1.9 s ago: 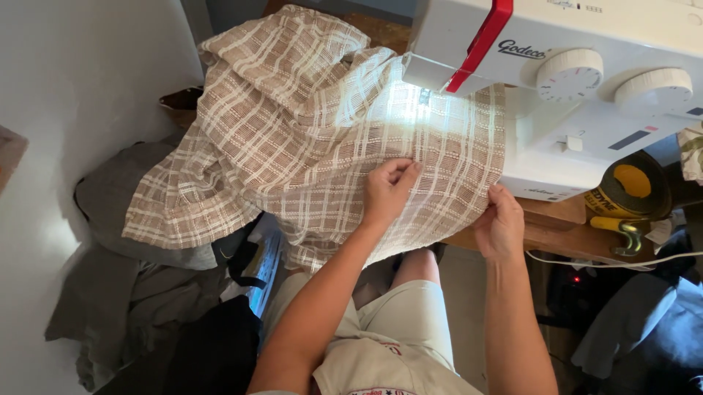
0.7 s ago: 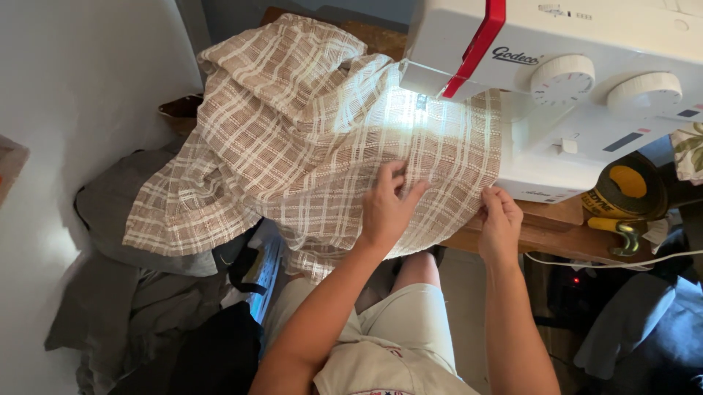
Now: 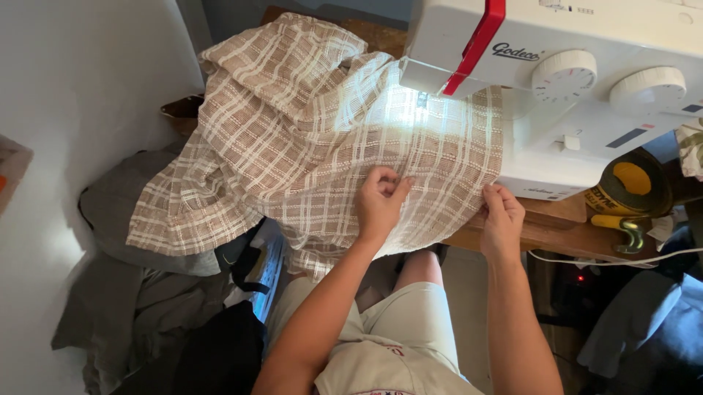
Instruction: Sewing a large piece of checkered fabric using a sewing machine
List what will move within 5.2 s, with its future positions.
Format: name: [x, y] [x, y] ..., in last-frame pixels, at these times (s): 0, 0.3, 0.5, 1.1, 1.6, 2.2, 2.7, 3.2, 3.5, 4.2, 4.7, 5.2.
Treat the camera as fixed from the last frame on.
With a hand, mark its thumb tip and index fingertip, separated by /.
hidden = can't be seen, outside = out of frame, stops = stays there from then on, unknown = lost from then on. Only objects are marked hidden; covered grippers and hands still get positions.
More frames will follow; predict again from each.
left hand: [411, 181]/[397, 178] [414, 176]/[400, 164] [411, 171]/[418, 146] [411, 173]/[420, 138] [412, 175]/[416, 139] [417, 166]/[418, 132] [423, 162]/[405, 136] [430, 158]/[403, 130] [433, 151]/[402, 123] [431, 136]/[391, 137] [424, 132]/[389, 136] [437, 122]/[395, 124]
right hand: [488, 189]/[481, 192] [479, 172]/[483, 163] [433, 159]/[436, 134] [433, 136]/[435, 113] [446, 102]/[449, 86] [431, 136]/[439, 114] [440, 133]/[439, 108] [445, 127]/[444, 110] [442, 117]/[445, 112] [435, 97]/[449, 98] [444, 113]/[453, 111] [449, 120]/[453, 111]

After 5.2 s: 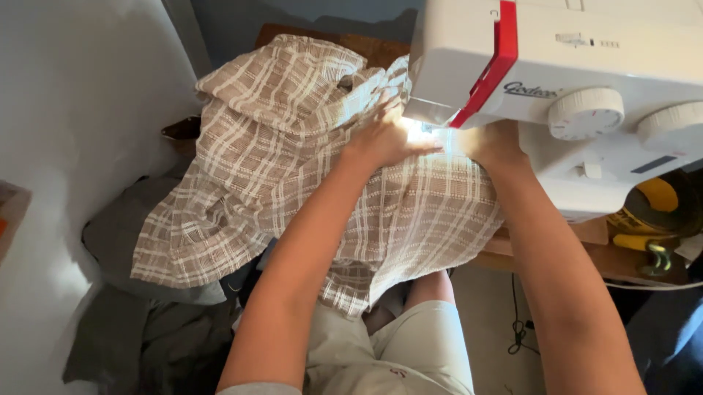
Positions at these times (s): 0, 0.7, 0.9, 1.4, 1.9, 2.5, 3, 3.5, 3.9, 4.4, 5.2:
brown and white checkered fabric: [321, 167] [321, 175] [317, 177] stops
left hand: [448, 149]/[403, 146] [418, 239]/[422, 234] [428, 248]/[427, 238] [438, 220]/[429, 200] [440, 208]/[449, 208] [419, 204]/[425, 203] [414, 198]/[420, 199] [419, 196]/[421, 197] [419, 199]/[424, 204] [409, 204]/[416, 190] [412, 195]/[415, 193]
right hand: [459, 137]/[463, 126] [422, 249]/[432, 233] [430, 253]/[441, 244] [423, 264]/[429, 254] [441, 232]/[443, 217] [431, 223]/[425, 209] [429, 211]/[425, 191] [434, 196]/[425, 180] [433, 195]/[424, 177] [430, 192]/[428, 173] [432, 182]/[427, 169]

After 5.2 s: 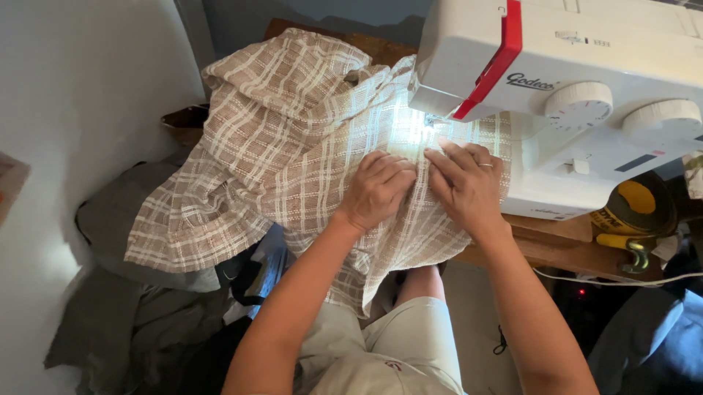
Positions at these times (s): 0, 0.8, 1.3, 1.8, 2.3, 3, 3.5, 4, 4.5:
left hand: [414, 176]/[416, 176] [425, 173]/[425, 164] [427, 177]/[416, 157] [423, 175]/[418, 144] [427, 171]/[418, 136] [428, 164]/[411, 145] [431, 160]/[410, 142] [428, 150]/[406, 139] [426, 144]/[406, 132]
right hand: [433, 166]/[428, 153] [433, 167]/[432, 147] [432, 169]/[438, 147] [432, 166]/[438, 147] [430, 161]/[443, 159] [428, 148]/[441, 125] [431, 141]/[440, 124] [438, 142]/[441, 129] [437, 140]/[443, 133]

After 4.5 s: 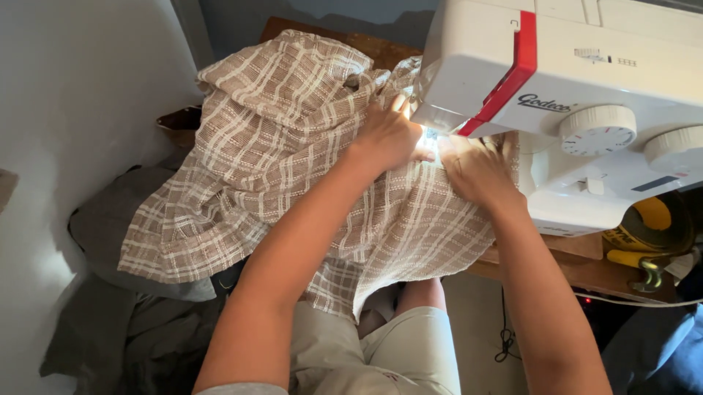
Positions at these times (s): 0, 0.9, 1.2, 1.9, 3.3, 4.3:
brown and white checkered fabric: [321, 162] [329, 176] [325, 163] [333, 160] [324, 170] [323, 170]
left hand: [434, 160]/[412, 145] [289, 216]/[247, 197] [249, 119]/[246, 118] [318, 214]/[304, 202] [430, 221]/[429, 216] [419, 209]/[416, 211]
right hand: [445, 154]/[451, 144] [520, 233]/[515, 231] [503, 238]/[496, 238] [485, 255]/[476, 245] [493, 258]/[484, 255] [508, 241]/[515, 239]

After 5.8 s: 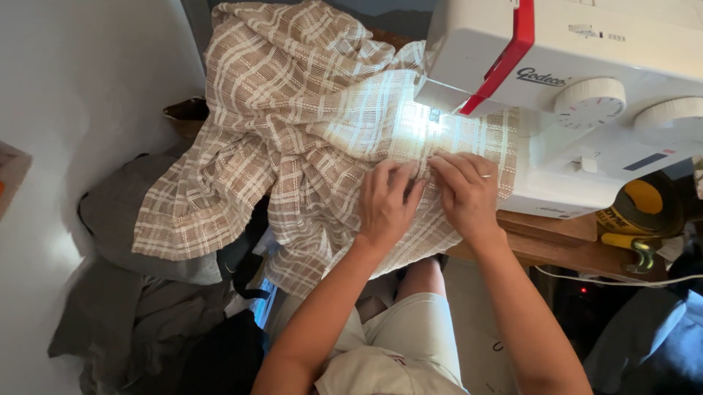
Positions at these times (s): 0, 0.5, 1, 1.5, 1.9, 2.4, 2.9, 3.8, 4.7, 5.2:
left hand: [424, 179]/[414, 165] [413, 171]/[416, 175] [409, 177]/[417, 163] [417, 169]/[423, 162] [420, 172]/[418, 166] [420, 170]/[420, 164] [421, 165]/[420, 162] [422, 151]/[421, 152] [423, 141]/[419, 139] [429, 142]/[414, 139]
right hand: [434, 167]/[429, 161] [435, 161]/[436, 160] [427, 173]/[425, 165] [426, 170]/[428, 162] [425, 171]/[432, 151] [429, 168]/[437, 147] [434, 162]/[447, 136] [449, 145]/[455, 128] [461, 139]/[465, 143] [433, 152]/[442, 143]

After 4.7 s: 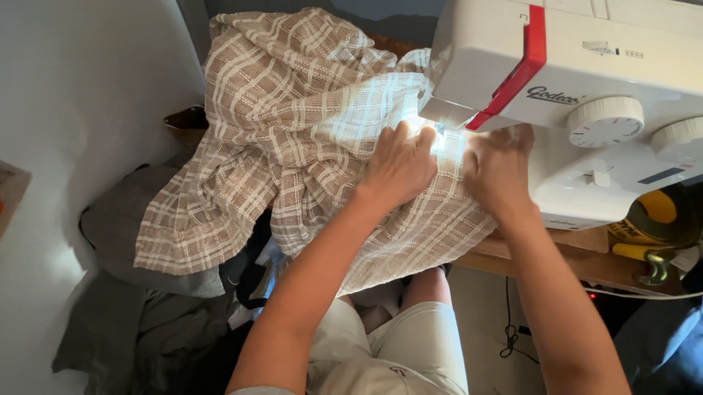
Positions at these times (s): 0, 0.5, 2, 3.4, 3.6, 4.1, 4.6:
brown and white checkered fabric: [328, 150] [327, 149] [328, 145] [329, 165] [331, 164] stops
left hand: [430, 156]/[426, 153] [436, 157]/[420, 153] [434, 182]/[426, 162] [431, 206]/[435, 206] [433, 205]/[429, 207] [433, 194]/[429, 201] [439, 198]/[434, 203]
right hand: [469, 151]/[473, 154] [441, 166]/[449, 156] [484, 166]/[481, 157] [504, 235]/[498, 235] [508, 223]/[512, 219] [519, 209]/[523, 210] [525, 204]/[532, 209]

